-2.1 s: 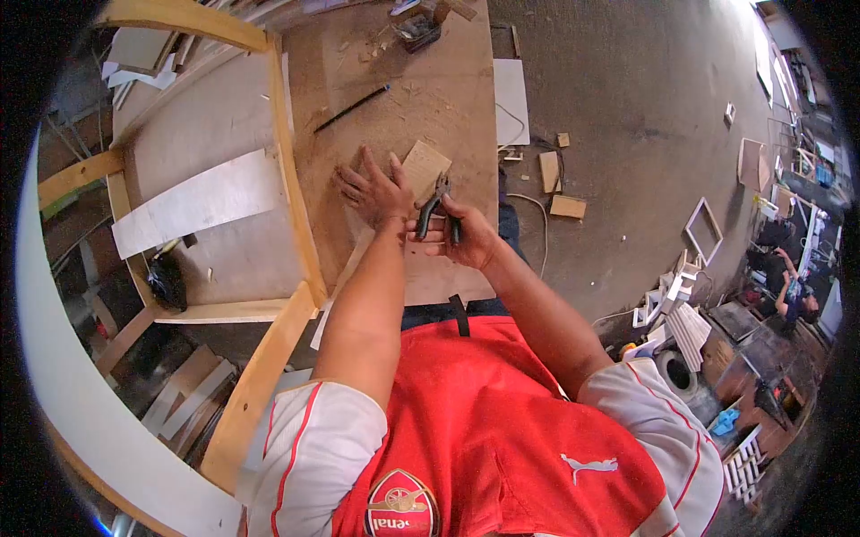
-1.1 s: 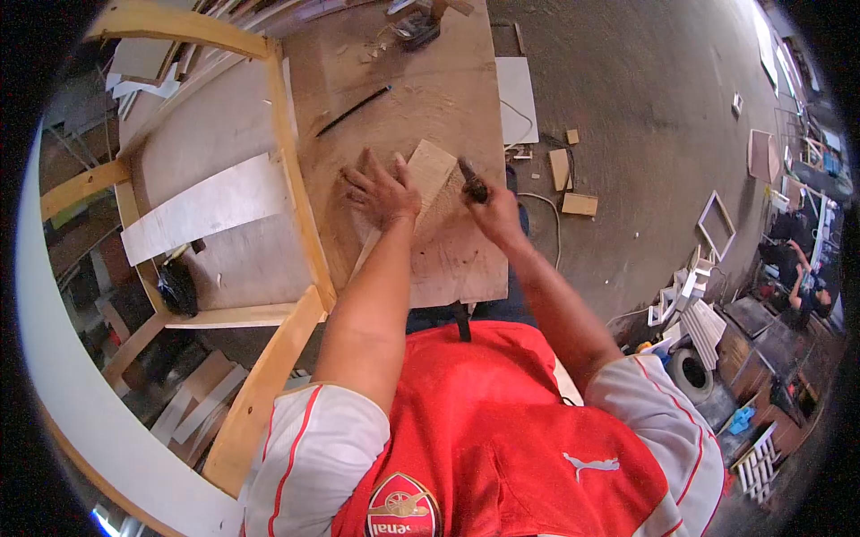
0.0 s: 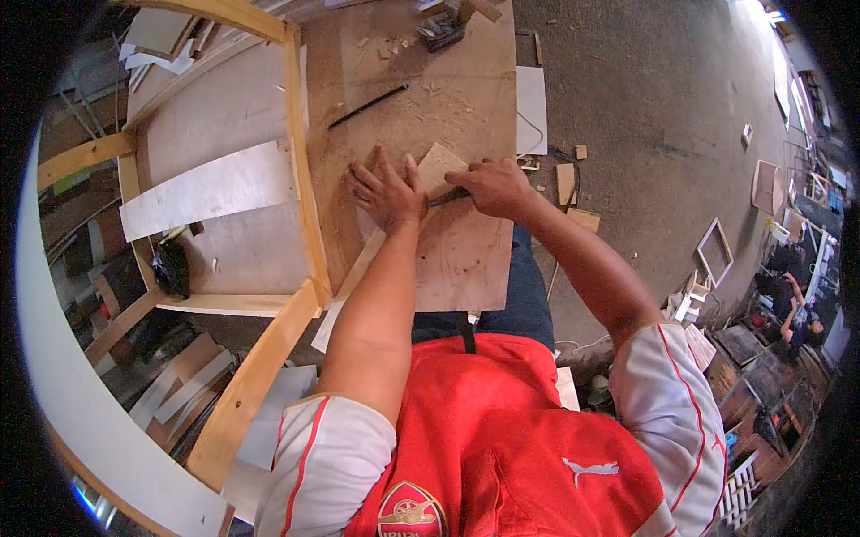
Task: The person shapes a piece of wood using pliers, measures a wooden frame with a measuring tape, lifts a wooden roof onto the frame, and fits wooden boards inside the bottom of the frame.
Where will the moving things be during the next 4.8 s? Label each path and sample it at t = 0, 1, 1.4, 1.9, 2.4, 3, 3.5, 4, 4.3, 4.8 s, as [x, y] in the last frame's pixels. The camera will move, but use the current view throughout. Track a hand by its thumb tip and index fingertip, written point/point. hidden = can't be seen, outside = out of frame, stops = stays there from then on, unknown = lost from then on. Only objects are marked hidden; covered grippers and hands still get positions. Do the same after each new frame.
black-handled pliers: [450, 196] [477, 209] [477, 208] [479, 199] [475, 210] [530, 208] [436, 132] [405, 118] [411, 125] [411, 125]
long flat wooden board: [378, 242] [380, 241] [381, 241] [382, 244] [382, 246] [383, 247] [378, 258] [380, 253] [376, 311] [376, 335]
right hand: [471, 193]/[455, 180] [472, 216]/[483, 224] [468, 206]/[471, 220] [468, 194]/[471, 205] [466, 202]/[467, 208] [521, 225]/[530, 226] [425, 141]/[435, 140] [408, 131]/[409, 107] [418, 308]/[393, 277] [430, 363]/[421, 348]

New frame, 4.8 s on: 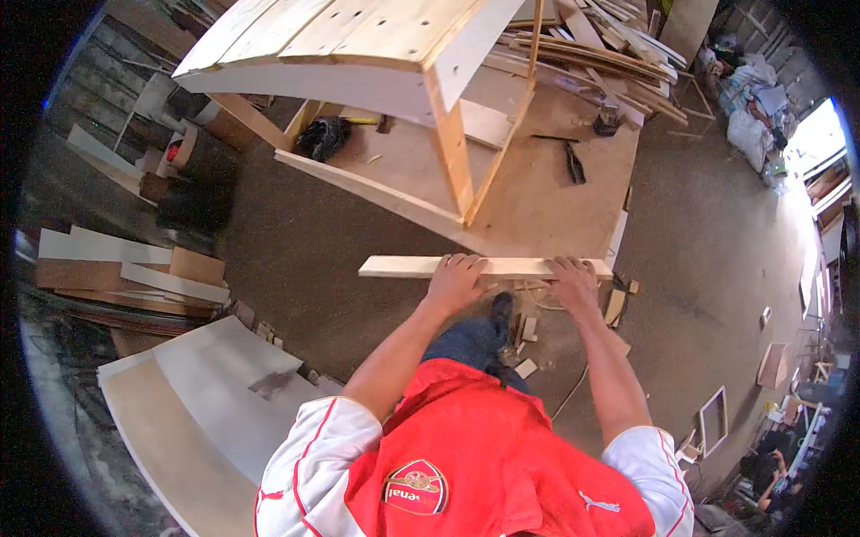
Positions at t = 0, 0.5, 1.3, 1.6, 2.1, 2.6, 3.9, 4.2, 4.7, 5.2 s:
long flat wooden board: [492, 267] [524, 288] [583, 182] [557, 149] hidden hidden [519, 139] stops
wooden frame with curved plank panel: [383, 87] [383, 87] [383, 87] [383, 87] [383, 87] [383, 87] [373, 65] [367, 57] [349, 68] [353, 73]
left hand: [492, 288]/[485, 263] [411, 263]/[406, 247] [528, 192]/[523, 201] [462, 223]/[457, 234] [310, 141]/[296, 141] [247, 118]/[266, 114] [233, 91]/[231, 82] [222, 91]/[234, 77] [221, 94]/[222, 89] [211, 99]/[216, 95]
right hand: [548, 281]/[549, 263] [572, 348]/[580, 336] [590, 251]/[599, 255] [567, 206]/[573, 200] [529, 209]/[536, 209] [606, 126]/[590, 118] outside outside outside outside

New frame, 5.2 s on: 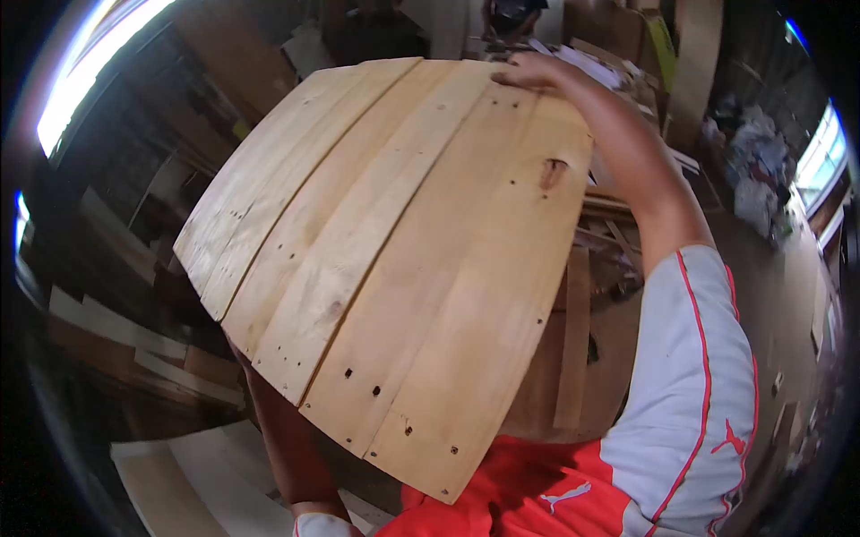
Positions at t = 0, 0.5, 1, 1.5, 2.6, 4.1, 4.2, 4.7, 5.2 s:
wooden frame with curved plank panel: [396, 255] [393, 257] [392, 254] [444, 222] [559, 193] [589, 217] [570, 219] [509, 251] [507, 250]
left hand: [235, 316]/[238, 295] [224, 307]/[234, 285] [221, 304]/[238, 280] [197, 253]/[228, 219] [243, 73]/[304, 54] [302, 99]/[345, 78] [287, 116]/[327, 88] [254, 173]/[294, 153] [222, 201]/[272, 187]
right hand: [489, 80]/[510, 70] [490, 71]/[518, 73] [495, 72]/[526, 69] [561, 62]/[583, 78] [750, 209]/[744, 225] [797, 346]/[798, 337] [779, 349]/[779, 339] [660, 408]/[683, 385] [581, 426]/[611, 407]

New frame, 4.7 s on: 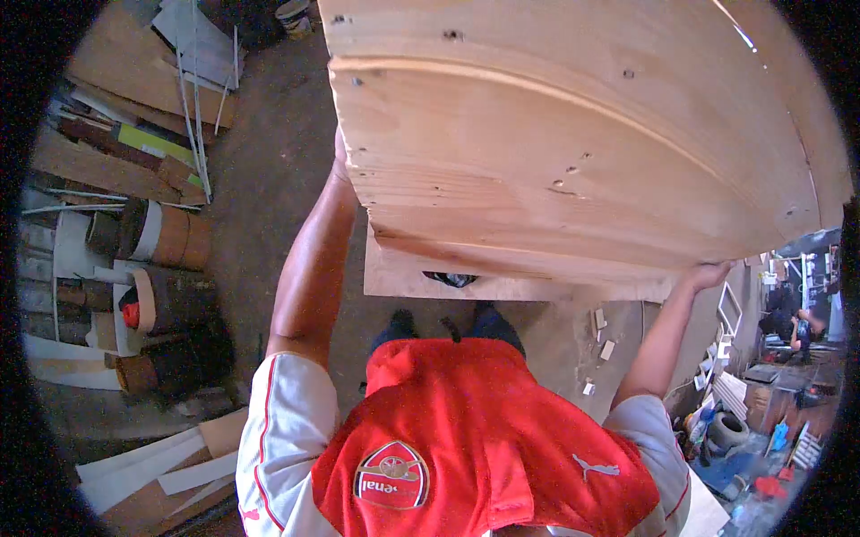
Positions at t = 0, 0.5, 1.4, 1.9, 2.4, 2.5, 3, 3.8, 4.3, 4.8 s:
wooden frame with curved plank panel: [564, 161] [561, 162] [517, 178] [490, 157] [414, 151] [405, 144] [500, 191] [479, 199] [468, 199] [405, 138]
left hand: [357, 111]/[401, 75] [275, 183]/[349, 136] [291, 181]/[347, 150] [274, 189]/[334, 153] [262, 208]/[298, 195] [260, 214]/[289, 199] [277, 236]/[296, 203] [272, 245]/[282, 204] [266, 255]/[289, 221] [281, 226]/[299, 211]
right hand: [733, 260]/[732, 243] [704, 282]/[702, 267] [412, 286]/[428, 269] [392, 270]/[409, 254] [432, 318]/[443, 301] [445, 306]/[463, 297] [477, 313]/[476, 302] [449, 338]/[451, 327] [428, 346]/[432, 335] [409, 347]/[415, 337]

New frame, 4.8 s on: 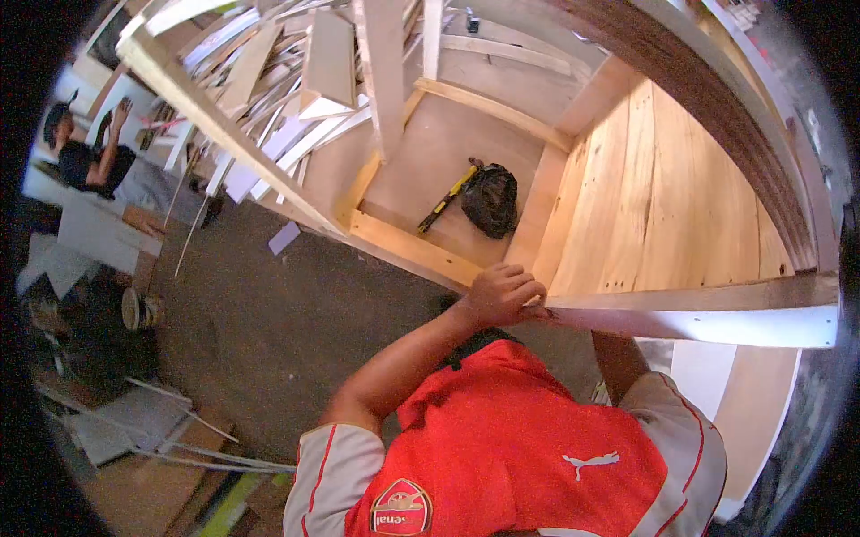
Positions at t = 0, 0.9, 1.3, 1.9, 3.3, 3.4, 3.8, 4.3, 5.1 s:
long flat wooden board: hidden hidden hidden hidden [594, 61] [594, 61] [594, 61] [554, 30] [633, 90]
wooden frame with curved plank panel: [517, 154] [474, 140] stops
left hand: [546, 317]/[536, 293] [404, 295]/[407, 259] [431, 274]/[429, 260] [454, 315]/[455, 313] [682, 190]/[677, 194] [678, 171]/[673, 175] [645, 109]/[642, 115] [576, 69]/[572, 76] [619, 98]/[603, 105]
right hand: [610, 258]/[598, 255] [503, 326]/[506, 321] [448, 277]/[464, 268] [462, 313]/[471, 302] [677, 210]/[679, 196] [675, 192]/[676, 176] [656, 134]/[649, 113] [577, 76]/[569, 54] [655, 130]/[645, 111]

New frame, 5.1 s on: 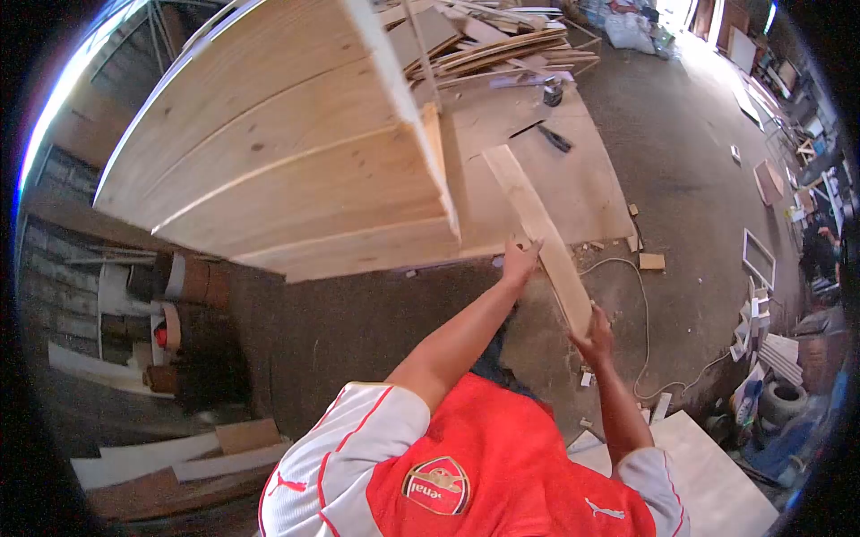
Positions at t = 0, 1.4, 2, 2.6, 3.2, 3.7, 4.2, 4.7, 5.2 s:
long flat wooden board: [543, 235] [213, 275] [196, 190] [250, 177] [284, 184] [279, 186] [290, 197] [278, 195] [274, 197]
left hand: [541, 239]/[522, 232] [214, 267]/[223, 266] [192, 174]/[199, 172] [246, 149]/[252, 146] [285, 163]/[293, 158] [276, 185]/[280, 184] [300, 187]/[307, 185] [346, 187]/[352, 186] [329, 193]/[345, 178]
right hand: [569, 331]/[592, 304] [269, 324]/[272, 295] [235, 245]/[243, 222] [277, 203]/[284, 185] [295, 206]/[303, 210] [299, 190]/[303, 204] [315, 201]/[316, 220] [302, 202]/[303, 220] [291, 205]/[294, 221]

